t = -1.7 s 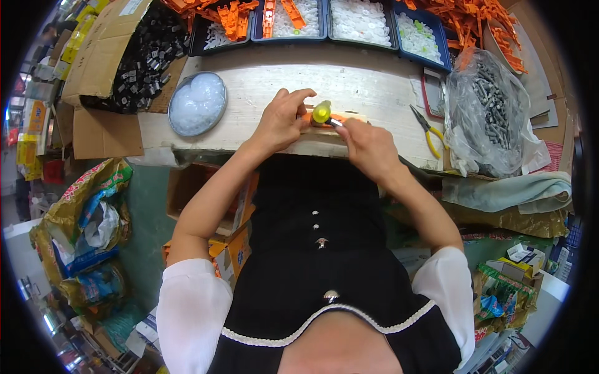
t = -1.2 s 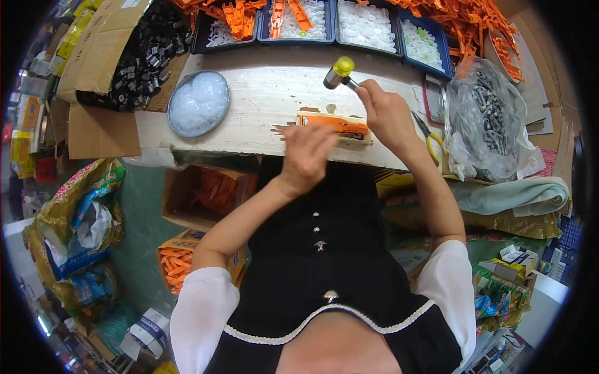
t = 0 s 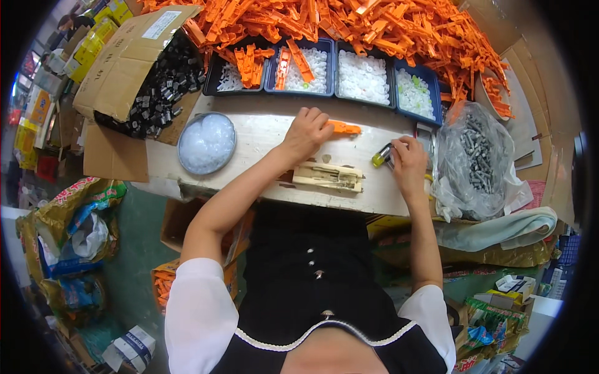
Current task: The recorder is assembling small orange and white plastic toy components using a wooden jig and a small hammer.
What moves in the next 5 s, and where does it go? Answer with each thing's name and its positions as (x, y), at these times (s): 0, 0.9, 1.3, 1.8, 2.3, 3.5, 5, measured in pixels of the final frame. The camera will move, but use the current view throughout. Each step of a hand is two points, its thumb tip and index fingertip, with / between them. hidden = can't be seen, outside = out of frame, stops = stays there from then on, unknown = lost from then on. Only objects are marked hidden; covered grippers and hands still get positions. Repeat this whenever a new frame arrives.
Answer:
small hammer with yellow tip: (397, 165) (401, 181) stops
assembled orange plastic toy: (337, 127) (340, 108) stops
orange plastic half shell: (300, 61) (300, 61) (323, 52) (330, 159) (327, 174) stops
small black and silver block: hidden hidden (168, 122) (154, 131) (277, 151) (307, 171) (306, 171)
left hand: (325, 134)/(329, 130) (179, 118)/(175, 115) (177, 126)/(173, 121) (158, 135)/(158, 130) (272, 146)/(276, 140) (305, 164)/(303, 164) (298, 69)/(300, 62)
right hand: (395, 151)/(394, 142) (320, 63)/(309, 60) (327, 63)/(324, 53) (323, 176)/(317, 158) (304, 188)/(311, 161) (320, 165)/(319, 162) (427, 150)/(425, 147)

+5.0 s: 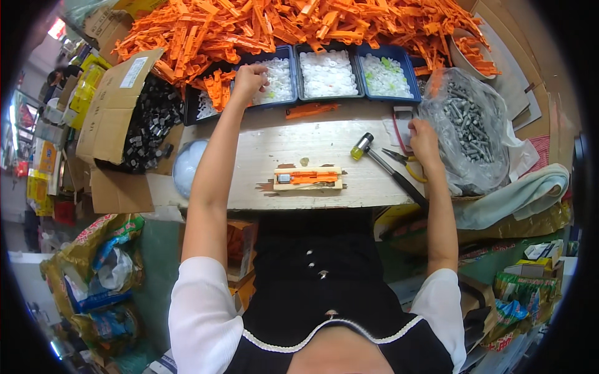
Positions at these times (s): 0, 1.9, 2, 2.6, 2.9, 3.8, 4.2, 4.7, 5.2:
small white plastic gear: hidden hidden hidden hidden hidden hidden hidden (318, 63) (322, 161)
left hand: (267, 81)/(268, 73) (300, 172)/(303, 160) (300, 172)/(303, 160) (285, 169)/(285, 161) (290, 174)/(291, 167) (316, 107)/(313, 104) (326, 82)/(326, 81) (324, 72)/(323, 68) (320, 163)/(320, 158)
right hand: (415, 130)/(412, 127) (314, 165)/(313, 159) (313, 166)/(312, 160) (307, 172)/(308, 169) (304, 173)/(302, 170) (411, 144)/(414, 139) (416, 136)/(417, 132) (418, 134)/(416, 131) (357, 146)/(354, 144)

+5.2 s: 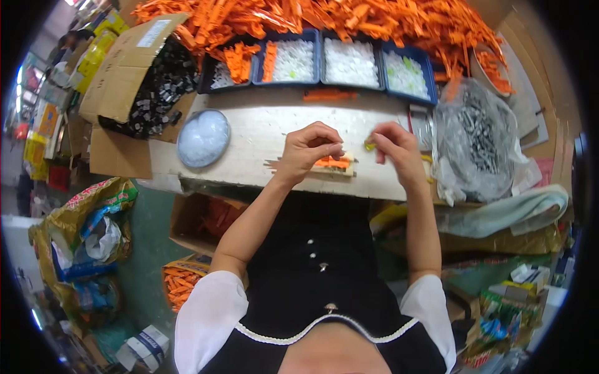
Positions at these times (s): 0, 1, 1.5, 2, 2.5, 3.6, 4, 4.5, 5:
small white plastic gear: (341, 147) (322, 160) (310, 159) (313, 159) hidden hidden hidden hidden hidden
small white plastic gear: hidden hidden hidden hidden hidden hidden hidden (410, 79) (339, 142)
left hand: (338, 148)/(339, 143) (319, 164)/(322, 159) (308, 159)/(307, 147) (317, 167)/(317, 155) (315, 168)/(315, 159) (392, 87)/(393, 86) (393, 84)/(393, 84) (406, 85)/(408, 79) (335, 143)/(337, 137)
right hand: (376, 137)/(373, 136) (329, 157)/(326, 153) (328, 163)/(327, 158) (325, 166)/(321, 160) (329, 170)/(319, 161) (413, 145)/(410, 141) (421, 133)/(421, 130) (416, 119)/(415, 120) (429, 133)/(429, 131)

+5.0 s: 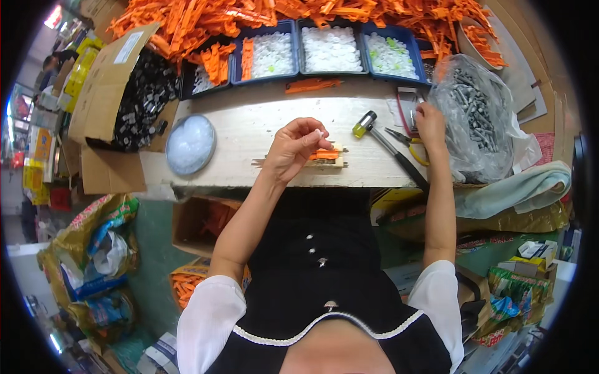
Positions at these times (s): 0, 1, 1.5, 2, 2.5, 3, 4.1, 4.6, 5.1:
small white plastic gear: (321, 133) (303, 173) (303, 175) (303, 174) (303, 170) (303, 163) (302, 147) hidden hidden
left hand: (317, 134)/(319, 128) (304, 181)/(299, 169) (304, 184)/(298, 172) (302, 183)/(299, 172) (301, 176)/(298, 169) (299, 170)/(299, 160) (303, 158)/(303, 154) (308, 156)/(307, 151) (310, 158)/(308, 156)
right hand: (419, 112)/(419, 109) (309, 157)/(310, 160) (309, 158)/(309, 162) (305, 164)/(304, 169) (308, 165)/(307, 166) (314, 167)/(313, 162) (311, 158)/(311, 154) (400, 133)/(402, 129) (462, 125)/(463, 123)

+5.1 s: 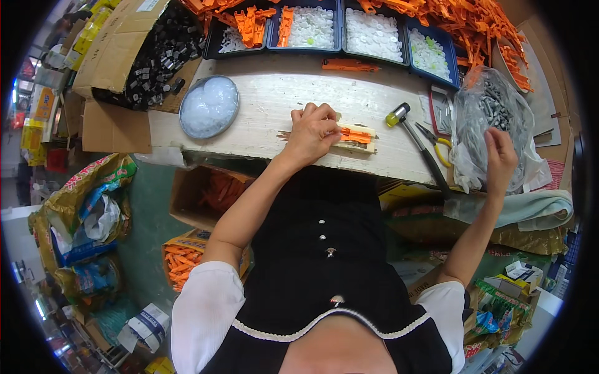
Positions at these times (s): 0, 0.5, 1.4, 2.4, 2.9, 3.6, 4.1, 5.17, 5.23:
small white plastic connector: hidden hidden hidden (206, 128) (214, 120) (291, 129) (306, 133) (328, 141) (330, 142)
gray plastic rod: hidden hidden hidden hidden hidden (343, 127) (334, 130) (358, 135) (357, 139)
left hand: (338, 138)/(338, 136) (338, 140)/(338, 135) (228, 40)/(230, 34) (206, 130)/(204, 126) (214, 124)/(213, 123) (282, 133)/(282, 126) (300, 138)/(298, 130) (314, 145)/(319, 139) (318, 147)/(322, 141)
right hand: (489, 135)/(490, 133) (486, 136)/(491, 127) (484, 149)/(484, 147) (493, 145)/(493, 141) (506, 138)/(508, 130) (345, 136)/(347, 121) (335, 137)/(338, 125) (367, 141)/(362, 130) (366, 141)/(361, 130)

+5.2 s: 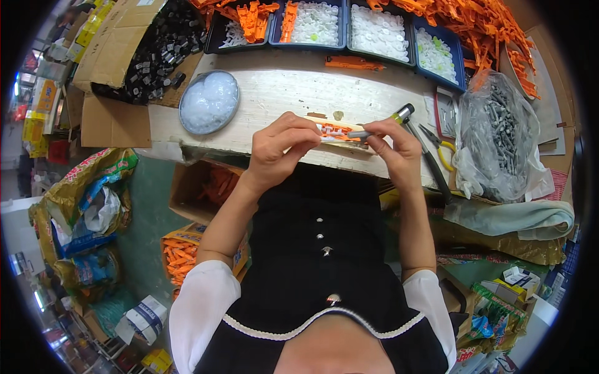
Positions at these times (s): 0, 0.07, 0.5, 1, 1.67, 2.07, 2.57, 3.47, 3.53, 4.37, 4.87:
small white plastic connector: (328, 140) (330, 142) (340, 158) (336, 157) (329, 142) (339, 125) (343, 131) stops
gray plastic rod: (359, 135) (358, 139) (349, 146) (349, 150) (345, 144) (361, 132) (360, 136) stops
orange plastic half shell: hidden hidden hidden hidden hidden hidden hidden hidden hidden (404, 5) (398, 50)
left hand: (314, 144)/(319, 139) (318, 146)/(321, 141) (326, 160)/(329, 156) (325, 158)/(328, 152) (327, 144)/(329, 139) (327, 139)/(330, 127) (338, 136)/(337, 124) (339, 135)/(339, 133) (339, 135)/(339, 133) (336, 141)/(335, 138) (336, 137)/(335, 133)
right hand: (368, 142)/(364, 130) (368, 141)/(363, 130) (356, 139)/(346, 133) (358, 146)/(348, 140) (355, 148)/(349, 138) (370, 143)/(366, 136) (370, 143)/(368, 137) (370, 137)/(375, 136) (371, 134)/(377, 134) (411, 10)/(415, 7) (413, 50)/(412, 42)

